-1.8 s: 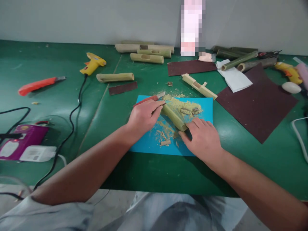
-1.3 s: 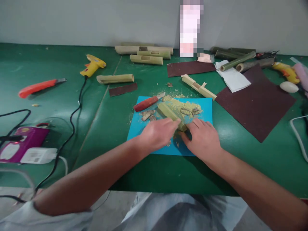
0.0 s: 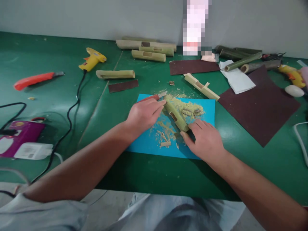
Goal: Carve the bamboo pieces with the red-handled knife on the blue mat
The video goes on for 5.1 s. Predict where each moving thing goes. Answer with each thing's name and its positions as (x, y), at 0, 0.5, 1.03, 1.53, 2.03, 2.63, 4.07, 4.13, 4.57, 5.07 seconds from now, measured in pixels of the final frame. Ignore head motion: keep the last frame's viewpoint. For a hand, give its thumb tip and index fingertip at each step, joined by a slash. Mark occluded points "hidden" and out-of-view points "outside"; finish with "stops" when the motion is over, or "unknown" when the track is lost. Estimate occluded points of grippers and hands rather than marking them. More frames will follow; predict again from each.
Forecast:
small folded dark sandpaper piece: (162, 101) (165, 102) (168, 105) (171, 107) hidden hidden hidden (169, 108) stops
left hand: (165, 112)/(170, 108) (166, 111)/(171, 107) (169, 113)/(173, 110) (171, 118)/(175, 113) (173, 122)/(177, 117) (170, 118)/(174, 114) (172, 123)/(177, 118) (169, 118)/(174, 113) (172, 124)/(178, 119) unknown

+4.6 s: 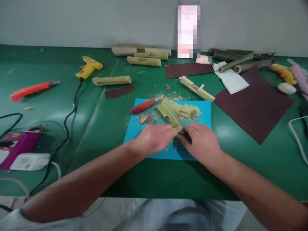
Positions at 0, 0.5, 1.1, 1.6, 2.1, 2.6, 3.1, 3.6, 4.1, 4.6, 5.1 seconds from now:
green bamboo tube with rectangular notch: (173, 120) (174, 120) (177, 122) (180, 121) (180, 121) (181, 120) (181, 120) (180, 120) (181, 119) (178, 120) (181, 119)
right hand: (180, 133)/(186, 135) (181, 133)/(187, 135) (183, 130)/(187, 130) (185, 130)/(189, 129) (184, 127)/(187, 127) (185, 127)/(187, 128) (185, 127)/(187, 128) (183, 127)/(186, 128) stops

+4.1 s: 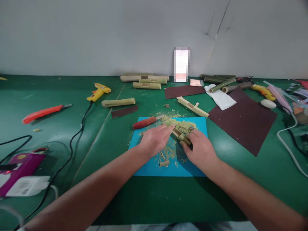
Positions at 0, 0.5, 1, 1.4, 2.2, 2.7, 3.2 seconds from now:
small folded dark sandpaper piece: hidden hidden hidden hidden (171, 129) (171, 128) (165, 127)
left hand: (170, 132)/(174, 126) (170, 133)/(174, 127) (169, 133)/(173, 128) (168, 133)/(173, 127) (167, 133)/(171, 127) (167, 130)/(171, 126) (163, 130)/(167, 125)

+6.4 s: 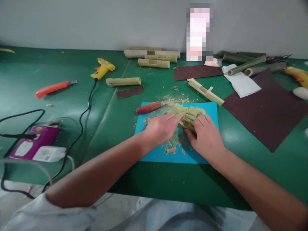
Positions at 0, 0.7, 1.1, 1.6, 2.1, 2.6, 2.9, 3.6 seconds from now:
green bamboo tube with rectangular notch: (186, 123) (187, 123) (185, 123) (186, 123) (188, 124) (190, 126) (191, 126) (191, 129)
small folded dark sandpaper piece: hidden hidden hidden (166, 106) (166, 113) (168, 115) (166, 114) hidden
left hand: (178, 122)/(181, 116) (178, 122)/(182, 116) (176, 121)/(181, 115) (164, 105)/(170, 104) (167, 112)/(174, 110) (170, 114)/(175, 113) (171, 115)/(174, 110) (178, 119)/(181, 117)
right hand: (189, 128)/(191, 130) (189, 127)/(191, 129) (189, 127)/(192, 129) (190, 129)/(193, 127) (193, 130)/(196, 127) (197, 132)/(197, 127) (198, 131)/(199, 129) (192, 133)/(196, 134)

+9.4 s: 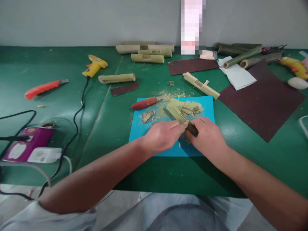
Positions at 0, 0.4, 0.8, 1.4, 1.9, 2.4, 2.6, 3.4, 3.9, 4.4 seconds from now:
left hand: (176, 124)/(182, 118) (172, 116)/(176, 111) (170, 113)/(174, 109) (172, 115)/(177, 110) (169, 112)/(174, 108) (169, 109)/(173, 105) (170, 112)/(175, 108) (170, 114)/(175, 108) unknown

